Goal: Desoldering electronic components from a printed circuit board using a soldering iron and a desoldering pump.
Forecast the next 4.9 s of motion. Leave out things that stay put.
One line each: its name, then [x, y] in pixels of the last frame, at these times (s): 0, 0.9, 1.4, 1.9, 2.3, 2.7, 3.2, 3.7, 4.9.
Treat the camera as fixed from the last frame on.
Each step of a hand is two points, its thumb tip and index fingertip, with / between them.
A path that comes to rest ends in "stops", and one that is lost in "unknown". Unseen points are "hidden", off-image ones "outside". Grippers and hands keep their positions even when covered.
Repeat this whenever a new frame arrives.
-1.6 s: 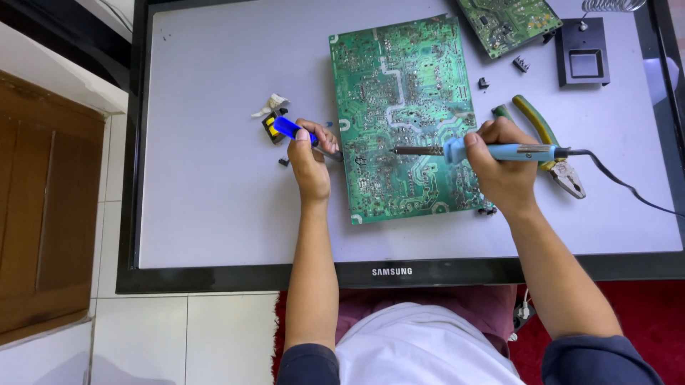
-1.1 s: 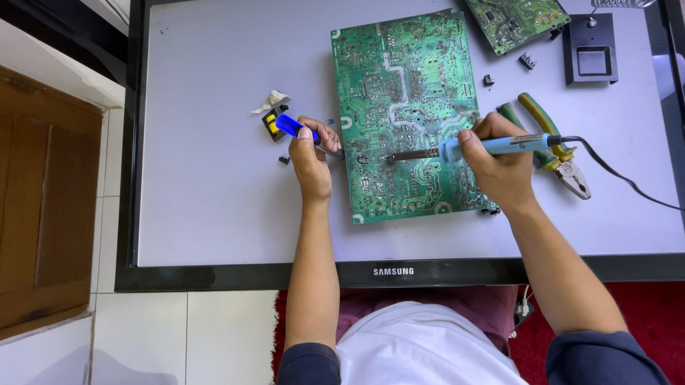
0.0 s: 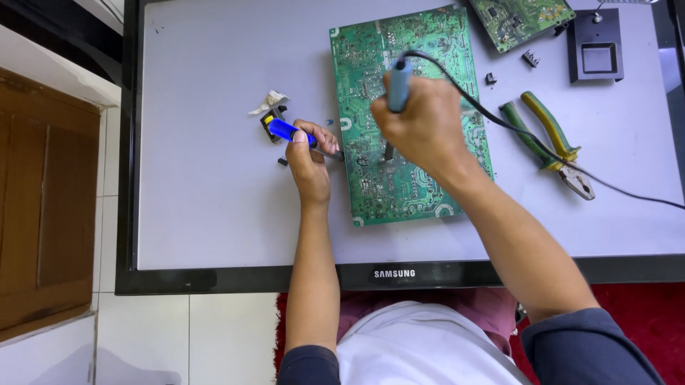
light blue soldering iron: [397, 102] [482, 166] [475, 139] [476, 151] [460, 202] [466, 197] [484, 190] [526, 174] [474, 168]
blue desoldering pump: [305, 140] [304, 139] [304, 139] [283, 149] [333, 137] [348, 139] [351, 137] [372, 136] [316, 131]
left hand: [298, 130]/[321, 142] [300, 130]/[324, 143] [300, 130]/[322, 143] [274, 145]/[293, 146] [326, 127]/[350, 138] [346, 127]/[367, 139] [351, 127]/[373, 139] [401, 135]/[392, 129] [316, 125]/[333, 139]
right hand: [380, 107]/[396, 122] [480, 146]/[487, 173] [459, 123]/[480, 142] [457, 151]/[477, 157] [457, 184]/[467, 209] [467, 177]/[473, 202] [482, 173]/[487, 195] [531, 155]/[545, 182] [470, 148]/[478, 173]

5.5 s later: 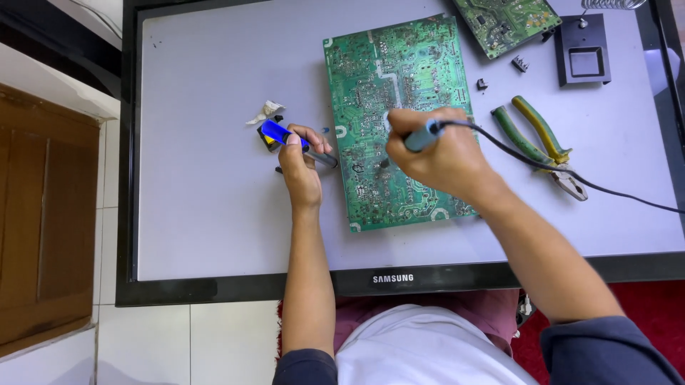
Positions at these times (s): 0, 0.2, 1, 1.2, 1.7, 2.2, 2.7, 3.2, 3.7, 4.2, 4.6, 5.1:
light blue soldering iron: [412, 143] [418, 122] [469, 159] [467, 170] [491, 186] [496, 173] [473, 179] [459, 165] [385, 140] [463, 143] [473, 177] [446, 127]
blue desoldering pump: [299, 144] [297, 145] [339, 142] [348, 143] [356, 145] [300, 139] [307, 150] [310, 147] [303, 148] [292, 150] [296, 154] [295, 155]
left hand: [294, 133]/[316, 145] [292, 134]/[311, 142] [337, 135]/[359, 134] [345, 133]/[367, 134] [360, 140]/[377, 138] [322, 128]/[315, 120] [293, 140]/[325, 164] [311, 141]/[332, 149] [297, 142]/[313, 144] [279, 143]/[299, 148] [287, 147]/[307, 152] [284, 150]/[306, 155]
right hand: [395, 142]/[412, 148] [411, 122]/[422, 131] [466, 145]/[478, 166] [461, 152]/[474, 176] [477, 166]/[494, 190] [494, 150]/[513, 176] [464, 155]/[476, 184] [449, 144]/[458, 171] [373, 138]/[385, 144] [455, 126]/[470, 147] [466, 158]/[476, 184] [425, 115]/[447, 136]

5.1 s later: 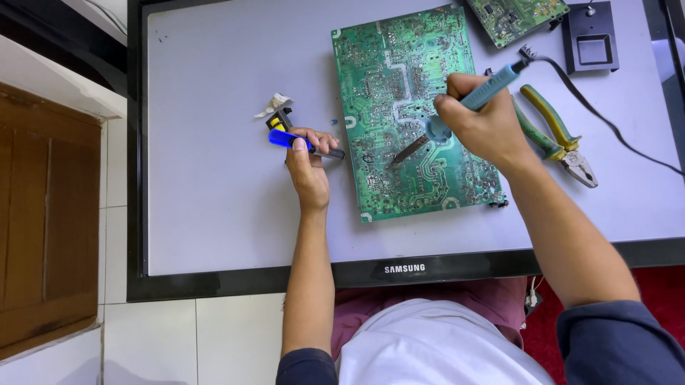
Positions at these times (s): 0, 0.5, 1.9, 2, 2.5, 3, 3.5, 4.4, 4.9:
light blue soldering iron: [458, 113] [411, 97] [475, 122] [478, 132] [490, 186] [466, 200] [436, 138] [500, 185] [501, 187]
blue desoldering pump: [306, 145] [310, 146] [302, 145] [303, 145] [305, 144] [304, 142] [298, 142] [354, 143] [369, 141]
left hand: [295, 140]/[317, 145] [305, 142]/[319, 146] [289, 137]/[309, 144] [289, 136]/[310, 143] [294, 135]/[315, 143] [292, 135]/[314, 143] [286, 135]/[305, 141] [349, 137]/[369, 147] [370, 138]/[385, 146]
right hand: [437, 102]/[459, 122] [396, 96]/[428, 94] [455, 116]/[474, 129] [461, 123]/[479, 137] [488, 163]/[498, 195] [456, 180]/[473, 210] [421, 133]/[432, 146] [497, 162]/[507, 192] [498, 163]/[506, 193]

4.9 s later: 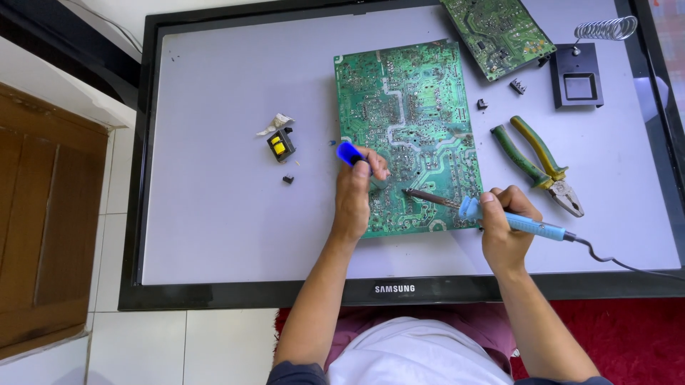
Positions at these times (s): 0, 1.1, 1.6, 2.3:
light blue soldering iron: [488, 214] [468, 199] [414, 141] [451, 177]
blue desoldering pump: [362, 165] [313, 172] [319, 161] [296, 160]
left hand: [363, 163]/[378, 170] [284, 173]/[328, 179] [318, 154]/[334, 164] [286, 153]/[309, 159]
right hand: [486, 191]/[493, 221] [461, 174]/[468, 206] [404, 137]/[415, 149] [438, 164]/[453, 185]

